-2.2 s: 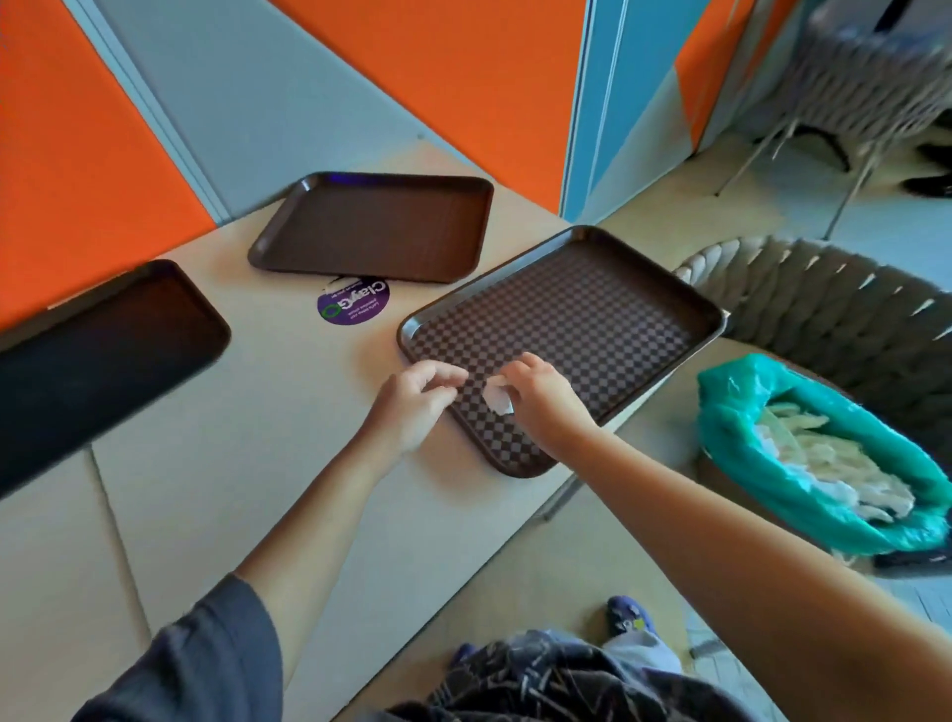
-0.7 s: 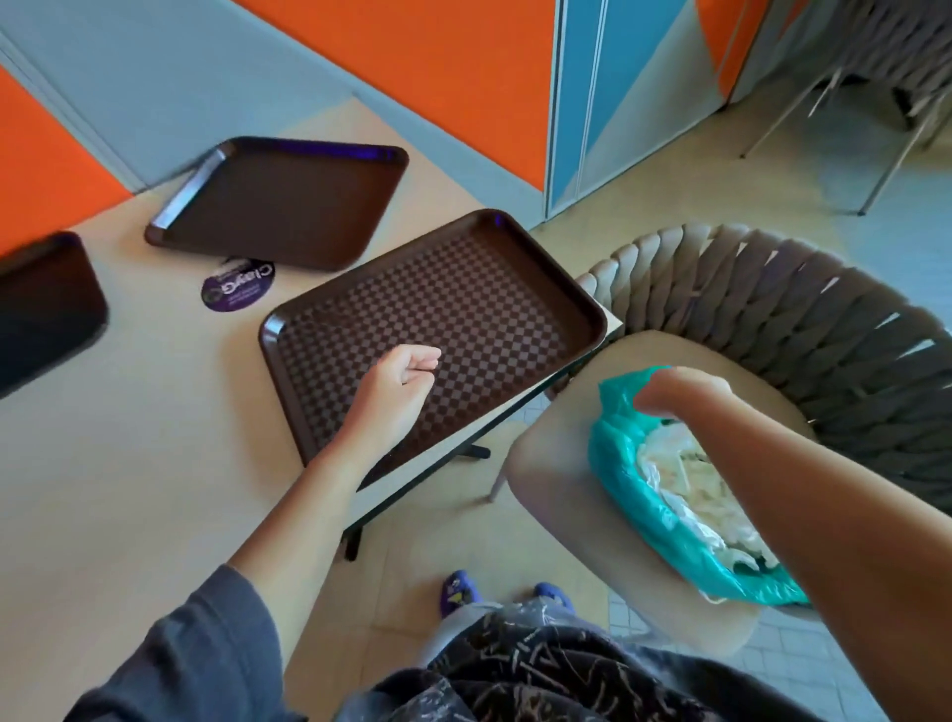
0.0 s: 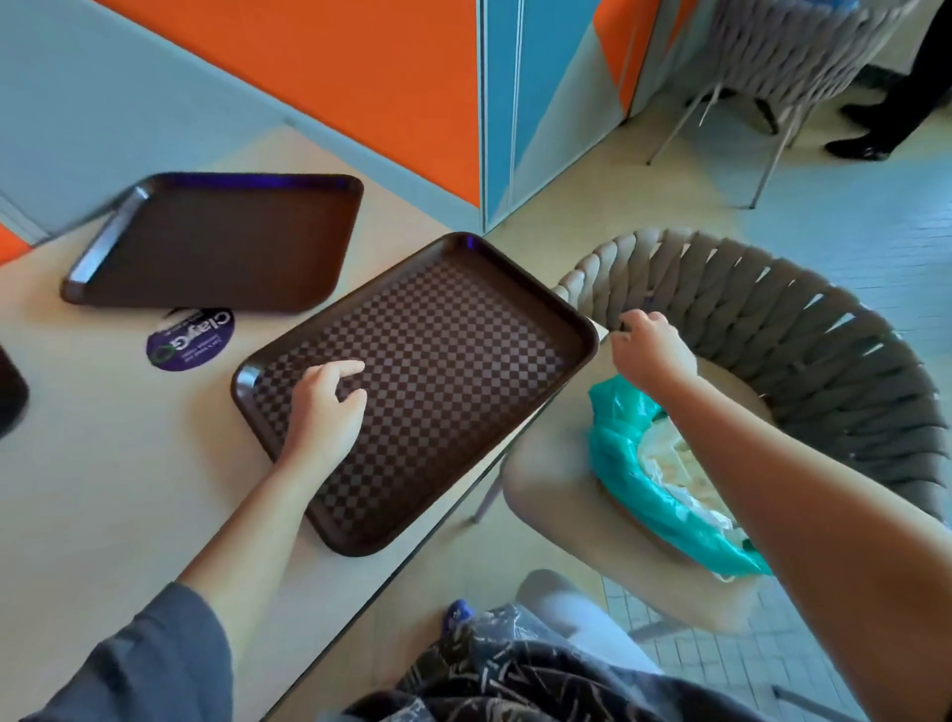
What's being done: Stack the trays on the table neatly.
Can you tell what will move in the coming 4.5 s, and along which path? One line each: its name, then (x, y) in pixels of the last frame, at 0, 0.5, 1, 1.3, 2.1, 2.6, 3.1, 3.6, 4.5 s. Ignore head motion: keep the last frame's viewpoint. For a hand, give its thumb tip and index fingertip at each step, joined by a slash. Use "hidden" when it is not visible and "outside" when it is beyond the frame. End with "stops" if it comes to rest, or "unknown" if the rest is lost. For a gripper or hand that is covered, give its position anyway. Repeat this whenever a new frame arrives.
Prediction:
dark brown checkered tray: (416, 384) (421, 389) (420, 402) (353, 427) (328, 478) (347, 493) stops
reddish-brown checkered tray: (223, 241) (223, 241) (223, 241) (223, 241) (223, 241) (223, 241) (259, 245) (267, 252) (240, 283)
left hand: (360, 382)/(364, 362) (290, 442)/(271, 407) (253, 469)/(248, 477) (162, 530)/(152, 538) (105, 595)/(92, 595) (127, 455)/(95, 443) (172, 319)/(141, 312) (196, 298)/(178, 297) (52, 357)/outside
right hand: (621, 331)/(627, 322) (504, 302)/(513, 269) (520, 300)/(526, 288) (445, 306)/(449, 296) (397, 344)/(401, 345) (319, 277)/(338, 272) (329, 257)/(351, 252) (347, 254)/(351, 249) (346, 219)/(344, 218)

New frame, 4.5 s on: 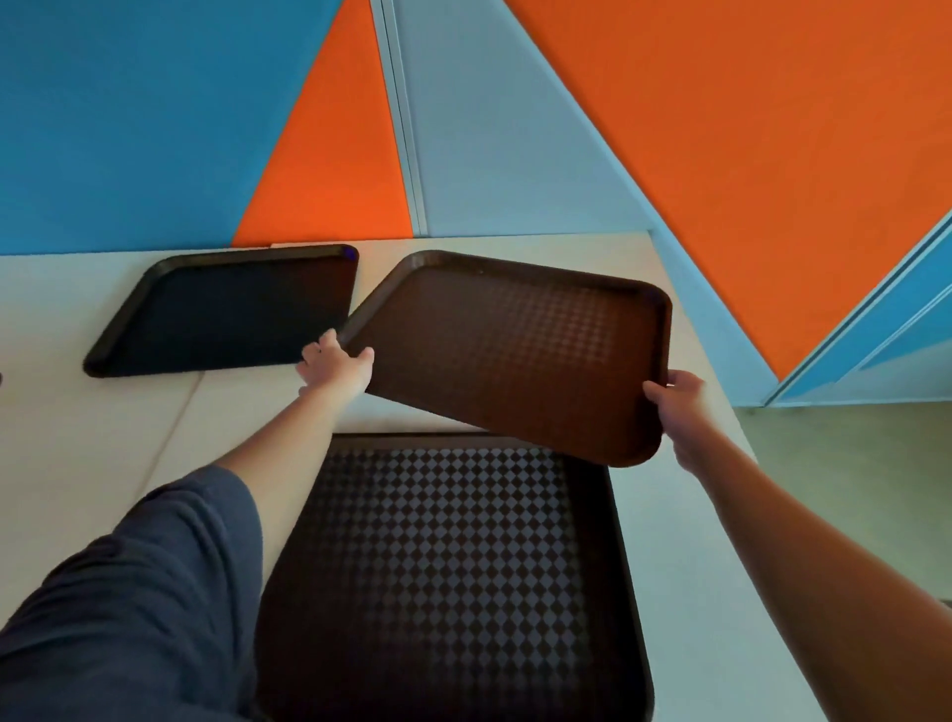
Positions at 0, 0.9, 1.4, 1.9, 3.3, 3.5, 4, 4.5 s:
reddish-brown checkered tray: (513, 350) (457, 540) (477, 542) (488, 575) stops
black plastic tray: (231, 310) (231, 310) (231, 310) (231, 310) (227, 311) (232, 330) (254, 345) (328, 419)
left hand: (365, 349)/(326, 331) (226, 586)/(232, 589) (246, 607)/(244, 586) (257, 543)/(251, 530) (125, 319)/(116, 330) (124, 329)/(122, 341) (107, 358)/(124, 363) (154, 440)/(173, 439)
right hand: (646, 383)/(644, 376) (622, 584)/(622, 578) (630, 602)/(637, 591) (529, 486)/(536, 448) (323, 318)/(349, 315) (333, 322)/(363, 320) (385, 332)/(407, 336) (485, 400)/(497, 406)

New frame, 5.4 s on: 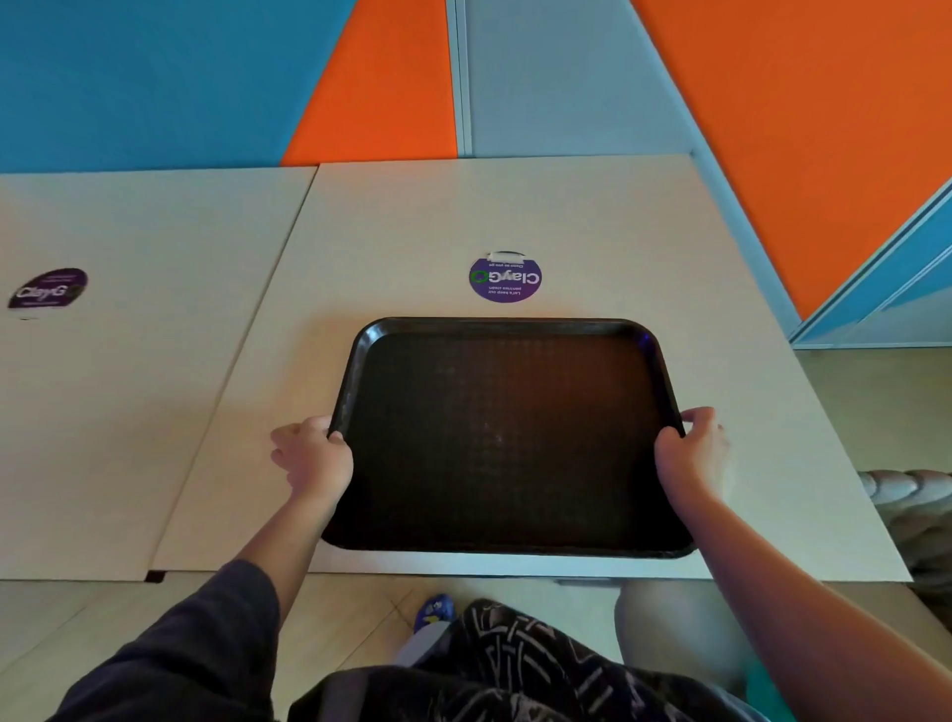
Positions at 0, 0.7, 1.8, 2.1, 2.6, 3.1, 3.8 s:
black plastic tray: (504, 433) (481, 434) (96, 344) (44, 296) outside outside outside
left hand: (328, 431)/(324, 422) (312, 457)/(308, 464) outside outside outside outside outside
right hand: (676, 436)/(686, 418) (640, 440)/(653, 460) (312, 335)/(323, 355) (255, 289)/(265, 307) (155, 271)/(171, 289) (93, 248)/(100, 264) (103, 233)/(115, 240)

